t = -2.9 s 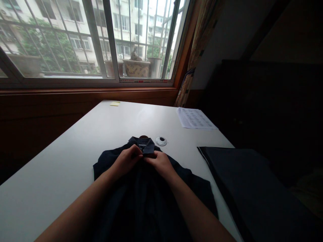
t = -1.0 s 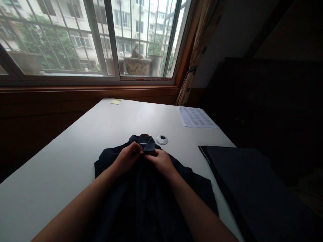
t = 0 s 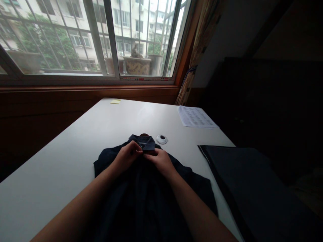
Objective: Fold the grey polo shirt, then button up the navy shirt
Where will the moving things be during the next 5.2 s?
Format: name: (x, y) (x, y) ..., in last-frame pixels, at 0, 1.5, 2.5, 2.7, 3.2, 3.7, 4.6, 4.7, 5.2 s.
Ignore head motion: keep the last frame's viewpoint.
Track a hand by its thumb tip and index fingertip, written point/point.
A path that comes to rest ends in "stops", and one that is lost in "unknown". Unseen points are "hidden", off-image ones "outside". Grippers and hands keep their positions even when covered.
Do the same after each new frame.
right hand: (144, 155)/(144, 152) (144, 154)/(144, 152) (146, 154)/(145, 152) (146, 154)/(145, 153) (145, 154)/(146, 154) (149, 151)/(147, 149) (146, 155)/(144, 153) stops

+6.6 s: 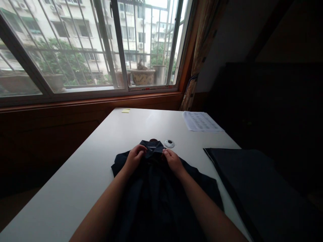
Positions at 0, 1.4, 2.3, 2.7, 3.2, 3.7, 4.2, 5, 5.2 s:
left hand: (144, 151)/(147, 150) (127, 227)/(136, 221) (149, 177)/(148, 177) (147, 184)/(149, 183) (149, 182)/(153, 182) (148, 182)/(151, 183) stops
right hand: (163, 149)/(162, 156) (205, 221)/(194, 224) (164, 183)/(163, 179) (167, 179)/(165, 178) (165, 177)/(164, 178) (163, 179)/(161, 179) (161, 180)/(159, 180) (161, 182)/(159, 183) (161, 183)/(159, 183)

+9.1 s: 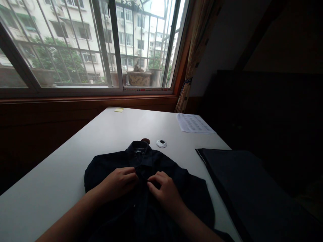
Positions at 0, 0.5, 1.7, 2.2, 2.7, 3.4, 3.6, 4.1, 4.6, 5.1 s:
right hand: (149, 183)/(147, 185) (149, 183)/(147, 184) (150, 183)/(148, 184) (150, 181)/(149, 182) (151, 181)/(149, 183) (150, 182)/(148, 183) (150, 181)/(149, 182) (150, 181)/(148, 182) (152, 178)/(150, 179) (149, 178)/(147, 178)

